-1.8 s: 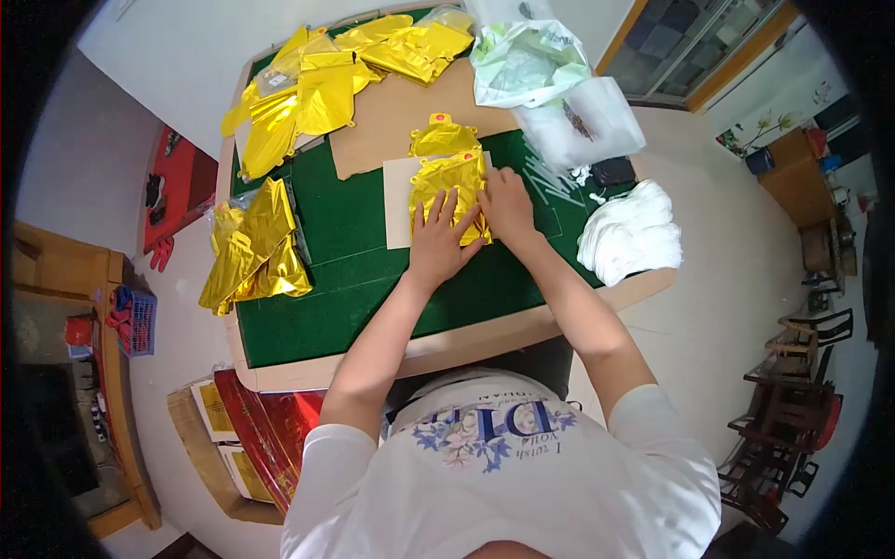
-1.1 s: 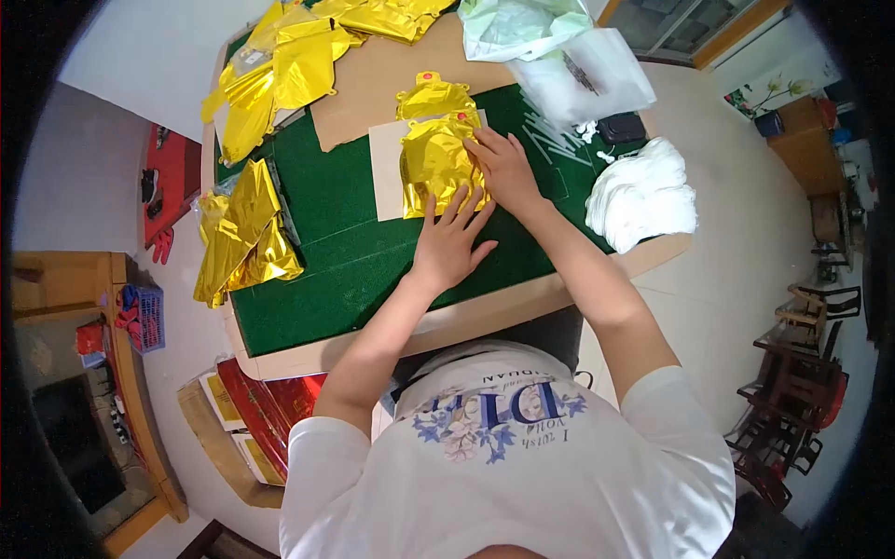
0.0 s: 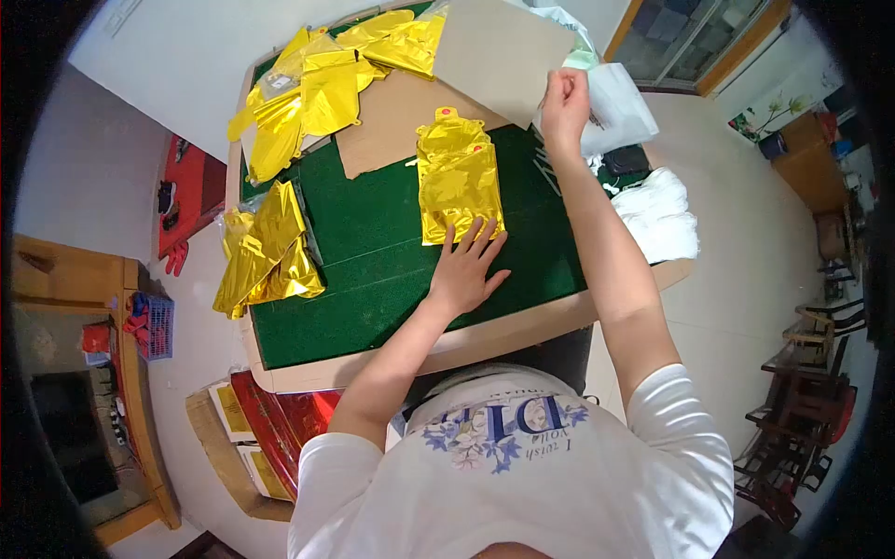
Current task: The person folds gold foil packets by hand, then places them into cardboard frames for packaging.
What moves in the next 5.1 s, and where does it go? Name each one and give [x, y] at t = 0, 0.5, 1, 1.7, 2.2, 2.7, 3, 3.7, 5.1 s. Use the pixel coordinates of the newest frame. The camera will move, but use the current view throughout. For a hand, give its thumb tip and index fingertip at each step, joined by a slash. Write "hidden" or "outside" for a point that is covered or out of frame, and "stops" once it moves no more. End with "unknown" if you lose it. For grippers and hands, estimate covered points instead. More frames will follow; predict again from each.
folded gold foil packet: [459, 195] [458, 199] [460, 202] [463, 214] [477, 253] stops
small cardboard backing card: [501, 56] [446, 140] [448, 141] [450, 151] [458, 186] [451, 182] stops
right hand: [546, 72]/[545, 78] [495, 150]/[486, 141] [528, 259]/[506, 238] [512, 255]/[496, 236] [524, 300]/[507, 282] [525, 301]/[507, 283] [518, 234]/[504, 214] [524, 222]/[504, 207] [532, 226]/[516, 206]

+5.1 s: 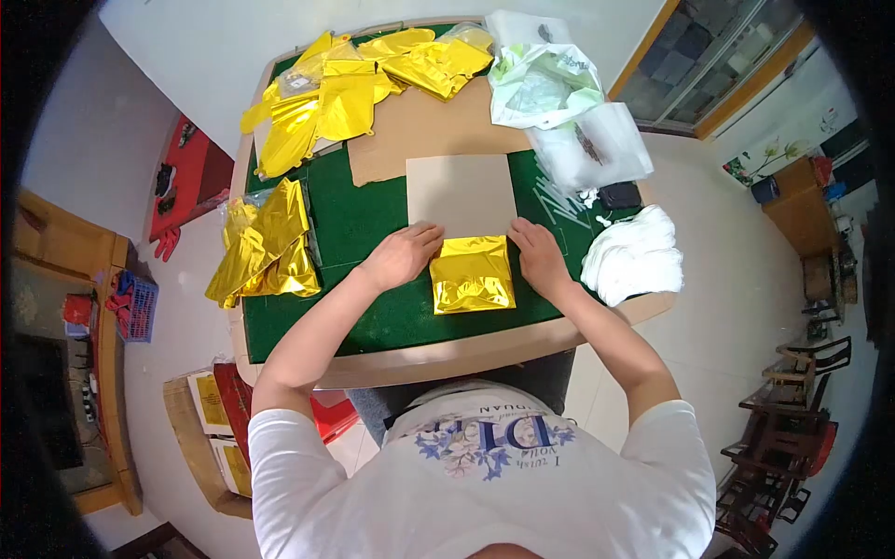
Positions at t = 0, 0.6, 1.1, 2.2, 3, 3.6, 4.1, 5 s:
left hand: [428, 256]/[442, 237] [432, 253]/[440, 241] [432, 252]/[438, 241] [421, 254]/[440, 232] [428, 264]/[439, 233] [426, 253]/[436, 241] [426, 255]/[436, 240] [444, 232]/[458, 214]
right hand: [527, 250]/[514, 229] [533, 264]/[526, 244] [523, 293]/[519, 257] [505, 249]/[494, 235] [504, 247]/[496, 232] [504, 248]/[498, 238] stops

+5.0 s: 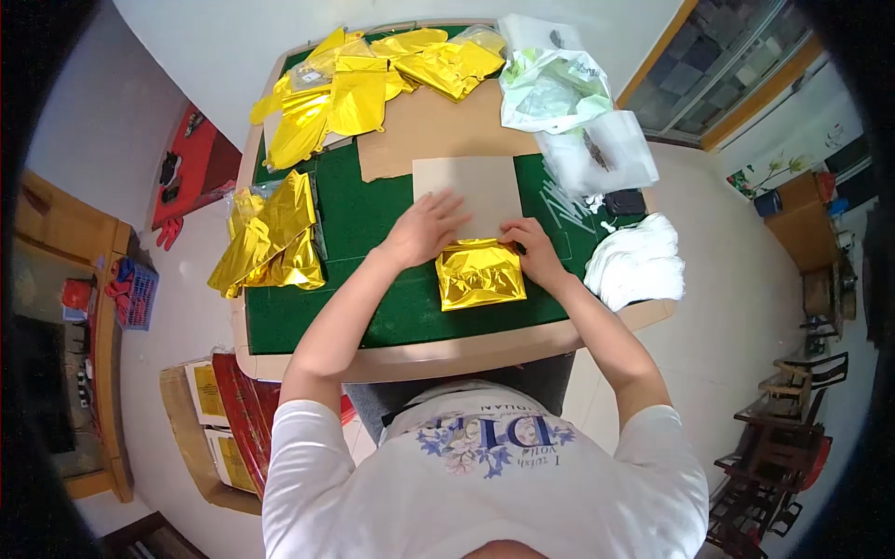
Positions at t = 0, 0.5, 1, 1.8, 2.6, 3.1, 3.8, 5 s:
folded gold foil packet: [481, 273] [479, 272] [478, 271] [482, 268] [475, 223] [465, 201] stops
left hand: [452, 230]/[466, 214] [459, 238]/[468, 217] [427, 264]/[442, 238] [430, 268]/[440, 237] [434, 241]/[435, 231] [434, 227]/[430, 229] [437, 222]/[432, 215] [465, 214]/[452, 188]
right hand: [508, 250]/[504, 241] [508, 251]/[504, 240] [507, 251]/[505, 240] [504, 245]/[503, 235] [500, 230]/[505, 221] [498, 216]/[511, 219] [506, 212]/[514, 208] [487, 189]/[484, 170]

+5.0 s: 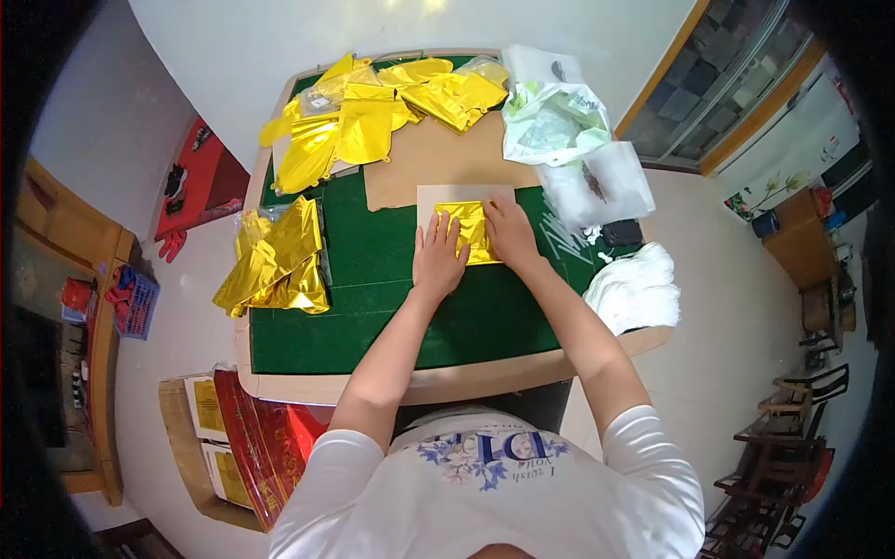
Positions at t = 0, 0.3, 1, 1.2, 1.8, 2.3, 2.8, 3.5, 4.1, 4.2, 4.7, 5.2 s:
small cardboard backing card: [467, 224] [467, 224] [468, 224] [466, 224] [528, 156] [545, 285] [547, 312] [466, 325] [495, 343] [492, 323] [479, 280] [479, 280]
left hand: [467, 246]/[455, 220] [436, 231]/[431, 213] [481, 269]/[488, 251] [480, 269]/[489, 251] [479, 269]/[489, 252] [479, 271]/[486, 251] [477, 270]/[483, 249] [424, 331]/[422, 332] [383, 302]/[385, 298] [391, 280]/[393, 275] [469, 263]/[472, 252] [471, 263]/[474, 251]
right hand: [488, 221]/[486, 203] [488, 225]/[488, 207] [517, 215]/[524, 211] [508, 220]/[519, 224] [579, 175]/[581, 181] [598, 272]/[601, 276] [597, 289]/[602, 291] [489, 405]/[479, 385] [548, 334]/[546, 346] [542, 315]/[540, 328] [530, 288]/[531, 293] [530, 296]/[530, 300]

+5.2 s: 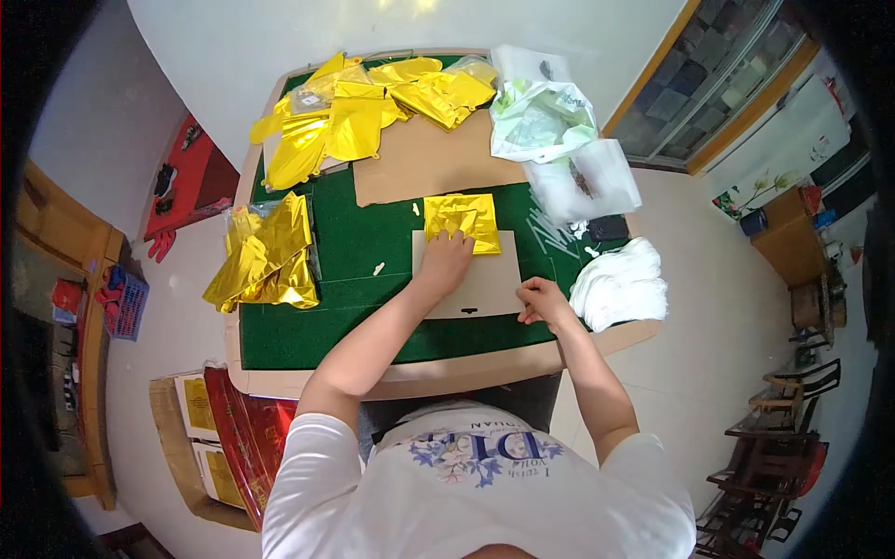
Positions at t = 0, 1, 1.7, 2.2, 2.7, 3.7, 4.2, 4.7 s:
folded gold foil packet: [461, 224] [462, 230] [474, 256] [465, 261] [459, 272] stops
left hand: [459, 257]/[462, 246] [454, 264]/[454, 258] [414, 269]/[413, 250] [395, 279]/[397, 266] [391, 273]/[412, 242] [405, 300]/[407, 287] [382, 312]/[376, 294] [410, 304]/[409, 299]
right hand: [517, 289]/[518, 293] [513, 287]/[514, 289] [523, 260]/[522, 254] [487, 212]/[481, 217] [501, 247]/[496, 238] [515, 297]/[507, 268] [512, 276]/[501, 252] [511, 276]/[503, 253]

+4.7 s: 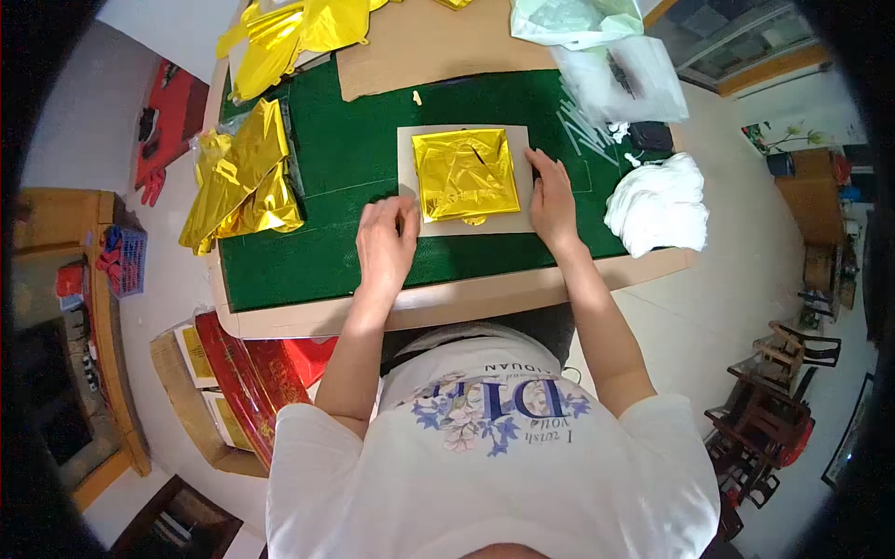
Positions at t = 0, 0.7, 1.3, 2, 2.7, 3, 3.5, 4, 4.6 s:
left hand: [412, 216]/[411, 210] [437, 178]/[423, 147] [470, 178]/[467, 140] [461, 219]/[476, 179] [458, 219]/[475, 186] [458, 215]/[475, 183] [457, 208]/[474, 175] [457, 207]/[472, 176] [463, 214]/[477, 183]
right hand: [539, 181]/[530, 152] [527, 181]/[522, 161] [492, 172]/[487, 143] [519, 237]/[507, 223] [518, 250]/[497, 228] [518, 254]/[491, 228] [509, 242]/[486, 220] [499, 226]/[483, 201] [586, 188]/[581, 174]

